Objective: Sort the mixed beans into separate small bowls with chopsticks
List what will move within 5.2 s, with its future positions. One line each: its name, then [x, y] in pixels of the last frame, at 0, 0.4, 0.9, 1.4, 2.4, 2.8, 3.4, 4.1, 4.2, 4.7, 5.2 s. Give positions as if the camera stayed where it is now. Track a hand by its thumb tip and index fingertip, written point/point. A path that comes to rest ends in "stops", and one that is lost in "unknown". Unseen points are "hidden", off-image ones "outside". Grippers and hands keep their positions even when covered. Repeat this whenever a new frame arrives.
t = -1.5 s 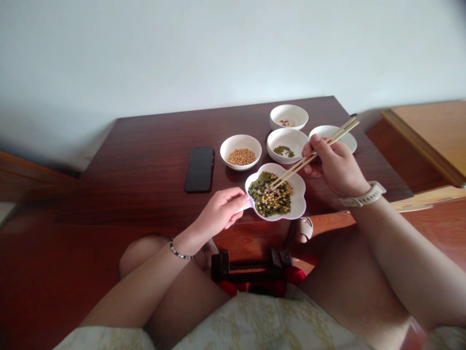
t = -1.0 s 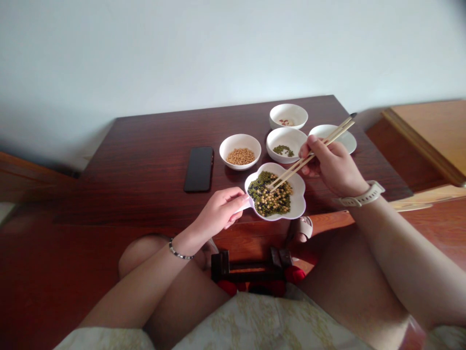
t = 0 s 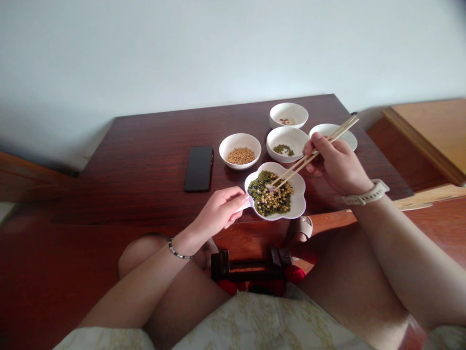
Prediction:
pair of wooden chopsticks: [315, 154] [316, 152] [317, 151] [312, 154] [313, 139] [305, 132] [295, 154] [289, 156] [292, 154] [291, 154] [306, 141]
flower-shaped dish of mixed beans: [275, 192] [274, 192] [275, 191] [275, 192] [273, 195] [265, 197] [256, 201] stops
left hand: [253, 195]/[244, 210] [255, 195]/[244, 210] [255, 195]/[244, 210] [255, 196]/[244, 210] [253, 199]/[243, 212] [248, 205]/[234, 218] [236, 206]/[225, 223] [235, 210]/[224, 223] [235, 210]/[223, 222] [236, 204]/[225, 224] [237, 206]/[224, 223]
right hand: [307, 128]/[306, 154] [308, 127]/[308, 153] [309, 127]/[308, 153] [304, 129]/[304, 157] [316, 108]/[314, 137] [316, 104]/[302, 129] [290, 125]/[288, 152] [284, 133]/[281, 158] [288, 127]/[285, 153] [286, 124]/[289, 151] [308, 114]/[306, 140]

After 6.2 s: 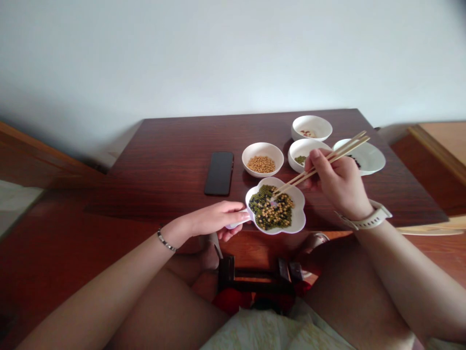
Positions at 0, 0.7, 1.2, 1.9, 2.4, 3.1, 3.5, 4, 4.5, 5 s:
pair of wooden chopsticks: [320, 165] [323, 164] [318, 167] [326, 161] [340, 151] [323, 161] stops
right hand: [309, 147]/[305, 174] [311, 145]/[307, 172] [306, 149]/[303, 174] [319, 139]/[312, 166] [349, 122]/[329, 151] [313, 138]/[308, 168] [313, 143]/[307, 171] [311, 145]/[305, 170] [310, 146]/[305, 171] [314, 144]/[308, 169]

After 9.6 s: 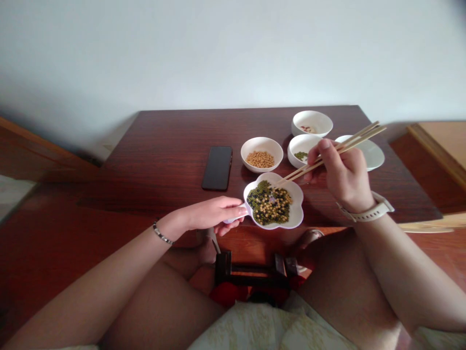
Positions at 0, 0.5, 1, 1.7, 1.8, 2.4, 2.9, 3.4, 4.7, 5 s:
pair of wooden chopsticks: [330, 156] [324, 158] [324, 158] [322, 159] [323, 158] [323, 158] [321, 159] [322, 158] [320, 158] [318, 160]
right hand: [319, 138]/[308, 166] [314, 139]/[306, 167] [313, 138]/[306, 166] [313, 140]/[306, 166] [315, 138]/[308, 166] [313, 139]/[308, 166] [310, 141]/[305, 167] [313, 138]/[307, 165] [308, 140]/[306, 166] [307, 141]/[304, 167]

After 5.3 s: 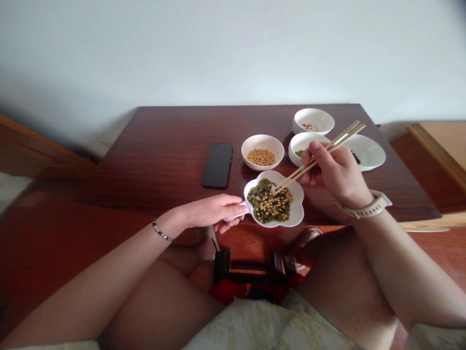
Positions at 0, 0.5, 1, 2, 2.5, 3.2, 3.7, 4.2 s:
right hand: [308, 139]/[305, 165] [309, 138]/[304, 166] [309, 138]/[305, 165] [322, 130]/[311, 159] [315, 136]/[305, 162] [313, 135]/[307, 162] [314, 136]/[309, 163] [320, 133]/[312, 163]

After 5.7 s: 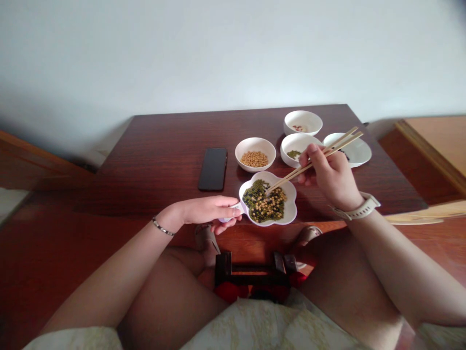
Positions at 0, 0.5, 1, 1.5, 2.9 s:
pair of wooden chopsticks: [315, 161] [310, 163] [319, 145] [313, 156] [309, 178]
right hand: [307, 141]/[301, 167] [302, 145]/[297, 170] [332, 115]/[315, 145] [321, 121]/[311, 156] [304, 157]/[299, 179]

